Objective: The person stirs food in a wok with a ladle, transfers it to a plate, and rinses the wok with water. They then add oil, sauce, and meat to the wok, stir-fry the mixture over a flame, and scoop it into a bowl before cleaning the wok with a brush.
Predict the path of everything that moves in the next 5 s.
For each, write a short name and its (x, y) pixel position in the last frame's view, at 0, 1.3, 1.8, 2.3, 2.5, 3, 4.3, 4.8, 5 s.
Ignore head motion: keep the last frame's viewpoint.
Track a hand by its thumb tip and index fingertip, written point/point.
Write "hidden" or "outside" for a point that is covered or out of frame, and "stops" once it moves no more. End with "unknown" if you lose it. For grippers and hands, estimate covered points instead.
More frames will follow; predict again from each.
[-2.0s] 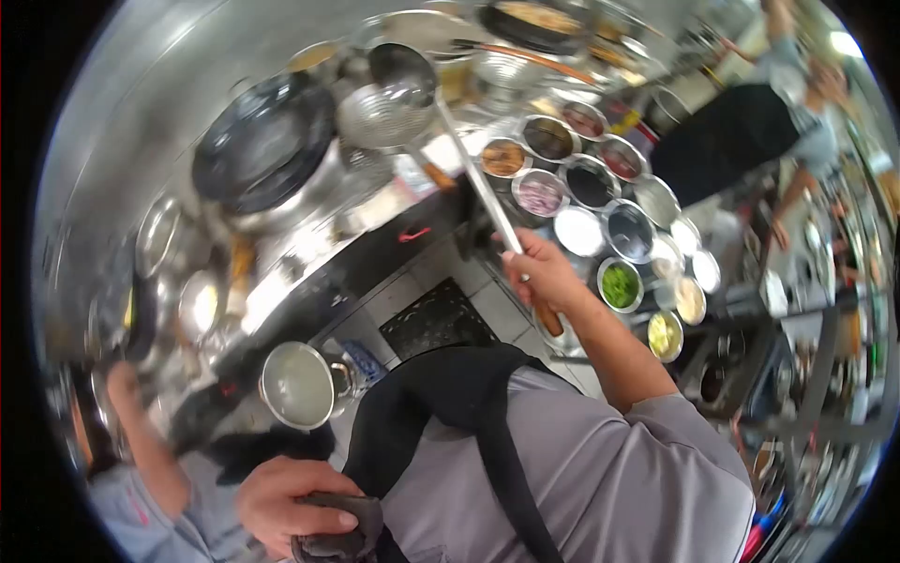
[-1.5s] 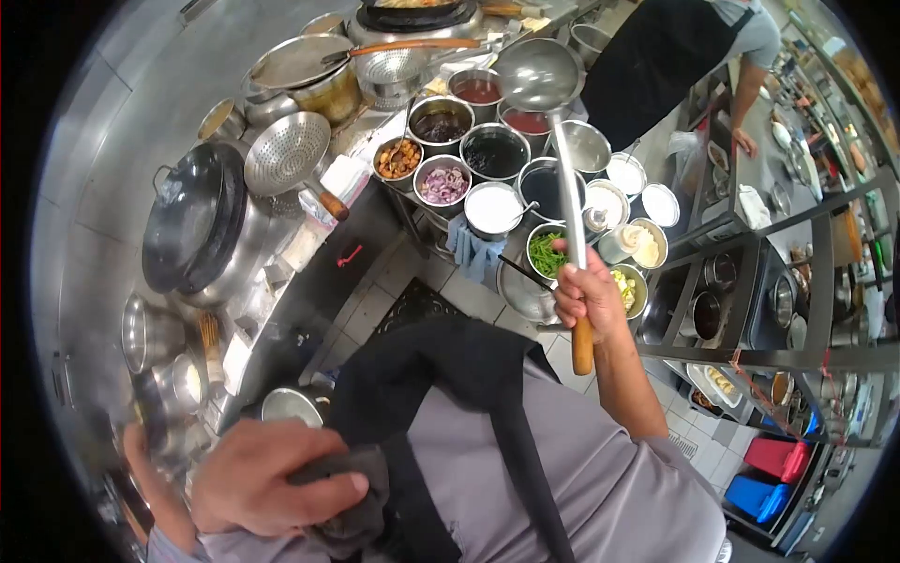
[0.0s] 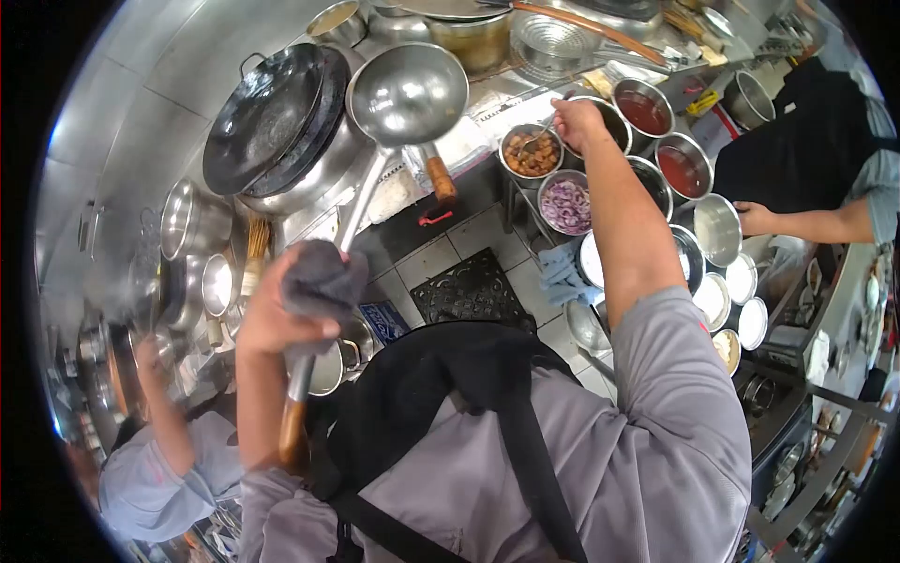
steel ladle with wooden handle: (363, 200) (359, 194) (399, 178) (405, 173) (367, 169) (354, 174) (269, 165) (259, 152) (278, 133)
dark gray cloth: (323, 281) (357, 212) (397, 191) (401, 181) (359, 187) (351, 194) (268, 160) (242, 189) (257, 277)
small metal spoon: (540, 134) hidden (527, 137) (551, 101) (542, 158) (554, 139) hidden hidden hidden
left hand: (333, 328)/(330, 241) (358, 240)/(382, 187) (402, 220)/(426, 166) (407, 202)/(425, 153) (369, 205)/(382, 151) (359, 210)/(370, 156) (279, 163)/(287, 121) (244, 176)/(234, 168) (251, 262)/(245, 255)
right hand: (550, 98)/(557, 101) (604, 156)/(601, 157) (546, 116)/(542, 116) (569, 127)/(569, 120) (559, 157)/(560, 158) (601, 147)/(593, 145) (543, 170)/(564, 141) (305, 202)/(301, 154) (348, 188)/(330, 148)

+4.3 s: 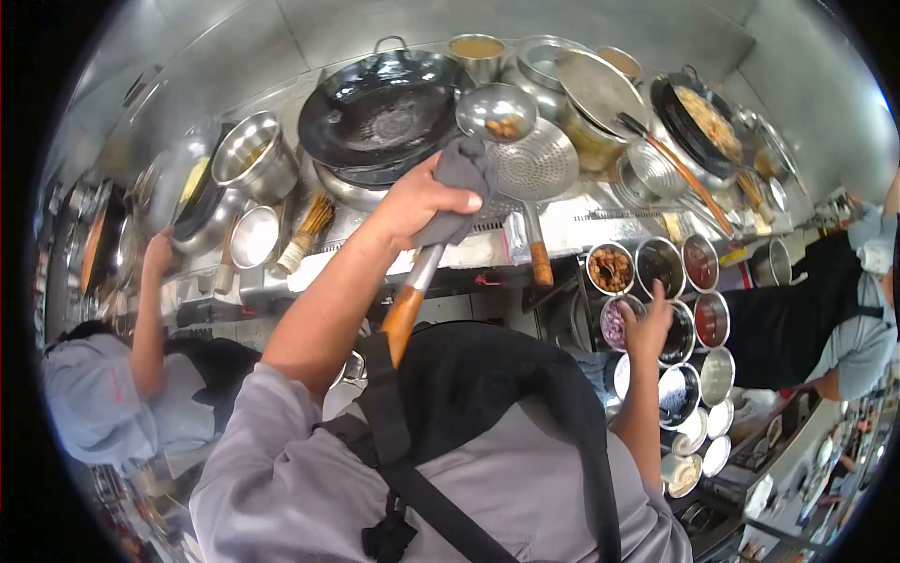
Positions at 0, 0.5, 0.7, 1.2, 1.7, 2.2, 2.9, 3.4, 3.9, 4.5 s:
steel ladle with wooden handle: (457, 193) (420, 159) (425, 144) (456, 133) (365, 105) outside hidden hidden hidden hidden
dark gray cloth: (458, 187) (383, 182) (332, 266) (309, 396) (368, 523) outside outside stops
left hand: (480, 203)/(488, 161) (398, 174)/(381, 155) (337, 251)/(327, 237) (301, 386)/(293, 382) (354, 519)/(354, 524) outside outside stops
right hand: (628, 297)/(652, 280) (454, 238)/(459, 187) (473, 236)/(471, 190) (495, 178)/(486, 155) (450, 255)/(443, 219) (329, 554)/(314, 544) unknown

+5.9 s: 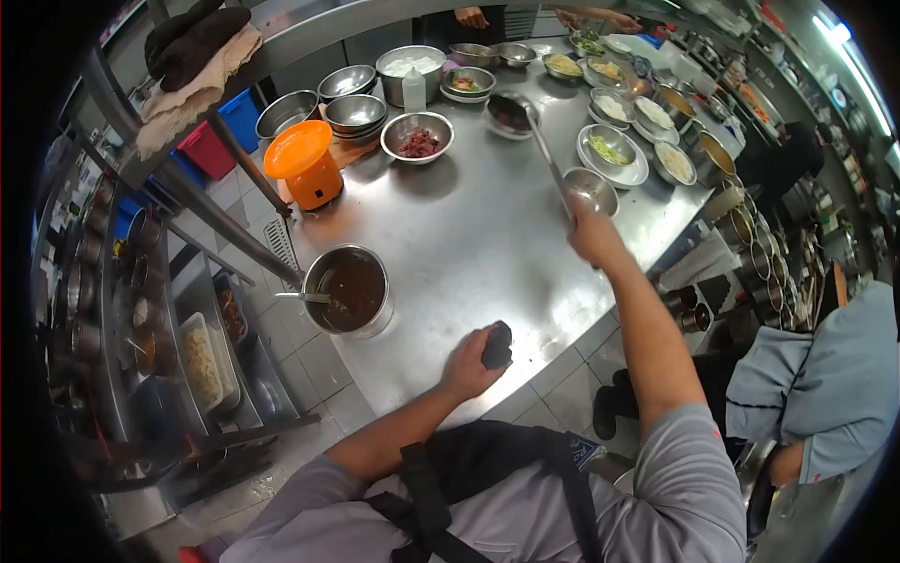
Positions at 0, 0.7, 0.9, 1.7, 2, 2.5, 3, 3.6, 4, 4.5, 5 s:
steel ladle with wooden handle: (547, 159) (623, 366) (664, 381) (694, 477) (732, 472) (662, 433) (602, 389) (637, 377) (639, 375) (649, 399) (637, 408)
dark gray cloth: (496, 345) (421, 291) (422, 289) (416, 235) (435, 292) (405, 382) (391, 357) (436, 264) (479, 174) (562, 162) (584, 178)
steel bowl for meat pieces: (510, 115) (454, 247) (463, 245) (462, 211) (487, 261) (462, 366) (445, 351) (478, 324) stops
white square plate: (509, 129) (460, 249) stops
clear plastic tub of red sauce: hidden hidden hidden (883, 311) (883, 311) (883, 311) (883, 311) (883, 311) (542, 217) (576, 227) (580, 237)
left hand: (509, 357)/(497, 324) (436, 277)/(414, 272) (440, 271)/(417, 268) (437, 223)/(414, 215) (458, 280)/(439, 261) (426, 375)/(408, 354) (409, 352)/(389, 330) (461, 278)/(426, 248) (496, 177)/(484, 157) (551, 168)/(562, 144) (569, 175)/(585, 159)
right hand: (579, 227)/(573, 194) (622, 491)/(615, 447) (637, 523)/(637, 477) (653, 562)/(660, 529) outside/(692, 529) (671, 477)/(662, 457) (641, 428)/(621, 417) (667, 455)/(650, 426) (663, 465)/(647, 430) (658, 462)/(650, 441) (647, 464)/(635, 437)

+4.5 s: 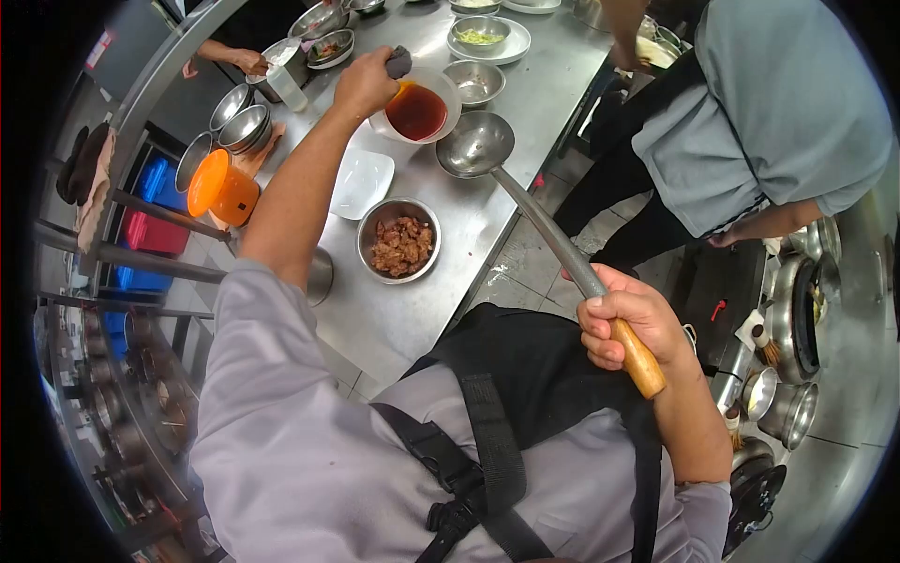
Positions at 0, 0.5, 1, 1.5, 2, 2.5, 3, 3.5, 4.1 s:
steel ladle with wooden handle: (546, 228) (533, 238) (524, 240) (516, 237) (512, 222) (522, 168) (456, 116) (503, 172) (673, 515)
dark gray cloth: (398, 63) (419, 64) (410, 64) (408, 60) (377, 58) (324, 109) (355, 306) (362, 266) (563, 328)
steel bowl for meat pieces: (398, 239) (398, 239) (398, 239) (398, 239) (398, 239) (398, 239) (398, 239) (404, 242) (610, 357)
clear plastic tub of red sauce: (415, 106) (418, 112) (407, 113) (402, 109) (392, 101) (382, 113) stops
left hand: (390, 73)/(391, 49) (401, 69)/(412, 49) (395, 71)/(403, 51) (395, 71)/(400, 50) (369, 68)/(369, 45) (337, 100)/(318, 101) (377, 297)/(344, 281) (375, 255)/(363, 243) (580, 342)/(585, 322)
right hand: (595, 301)/(576, 279) (579, 306)/(555, 279) (569, 314)/(540, 283) (561, 309)/(532, 276) (552, 297)/(526, 264) (564, 256)/(527, 214) (458, 166)/(460, 159) (561, 251)/(516, 218) outside

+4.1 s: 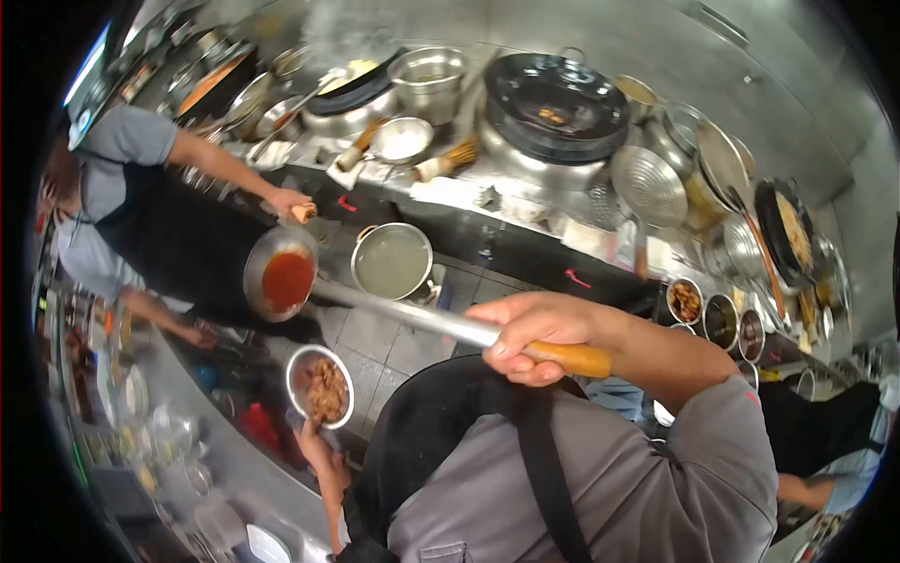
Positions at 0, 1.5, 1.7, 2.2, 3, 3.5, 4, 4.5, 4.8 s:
steel ladle with wooden handle: (415, 315) (629, 143) (647, 152) (614, 131) (597, 151) (597, 151) (596, 144) (592, 136) (588, 137)
dark gray cloth: (307, 429) (544, 68) (568, 41) (510, 32) (262, 493) (356, 377) (505, 177) (530, 132) (535, 132)
steel bowl for meat pieces: (319, 387) (549, 80) (568, 46) (544, 47) (215, 493) (220, 482) hidden hidden hidden
left hand: (314, 415)/(306, 404) (538, 71)/(546, 56) (557, 43)/(569, 33) (519, 42)/(497, 22) (245, 480)/(250, 484) (367, 384)/(344, 367) (486, 145)/(509, 157) (512, 109)/(529, 116) (528, 108)/(535, 117)
right hand: (498, 349)/(468, 346) (650, 217)/(657, 188) (676, 224)/(676, 187) (658, 174)/(646, 154) (576, 293)/(576, 273) (567, 287)/(571, 267) (612, 185)/(617, 161) (604, 169)/(607, 156) (604, 178)/(607, 170)

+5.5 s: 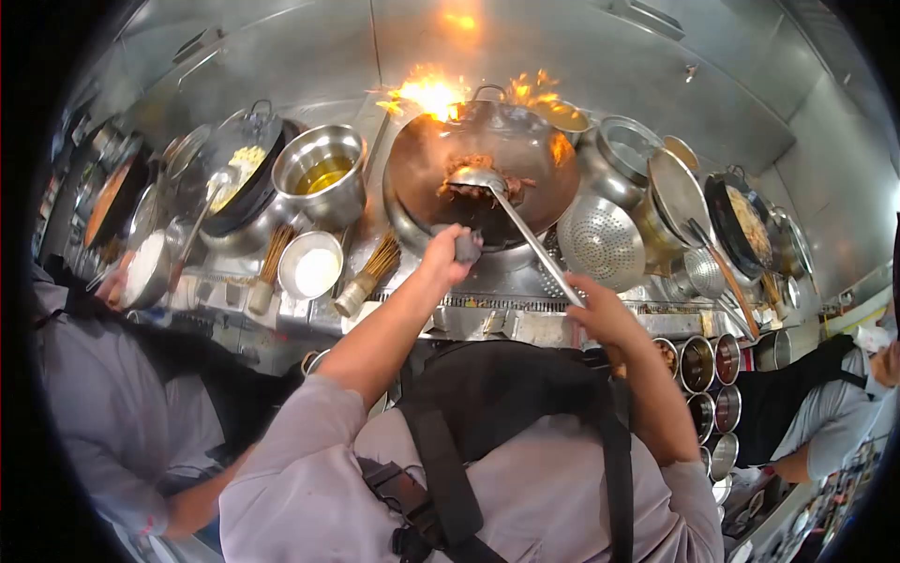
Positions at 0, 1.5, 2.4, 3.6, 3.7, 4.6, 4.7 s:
steel ladle with wooden handle: (526, 234) (529, 228) (528, 208) (536, 193) (538, 195) (507, 192) (513, 191)
dark gray cloth: (465, 248) (465, 258) (421, 328) (418, 336) (419, 335) stops
left hand: (465, 224)/(465, 225) (460, 230)/(458, 227) (409, 305)/(427, 307) (411, 316)/(429, 317) (412, 316)/(430, 317) (423, 311)/(434, 310) (419, 312)/(432, 309)
right hand: (571, 309)/(569, 276) (571, 298)/(569, 262) (559, 268)/(556, 245) (560, 244)/(559, 223) (563, 243)/(561, 223) (533, 234)/(532, 217) (539, 234)/(536, 216)

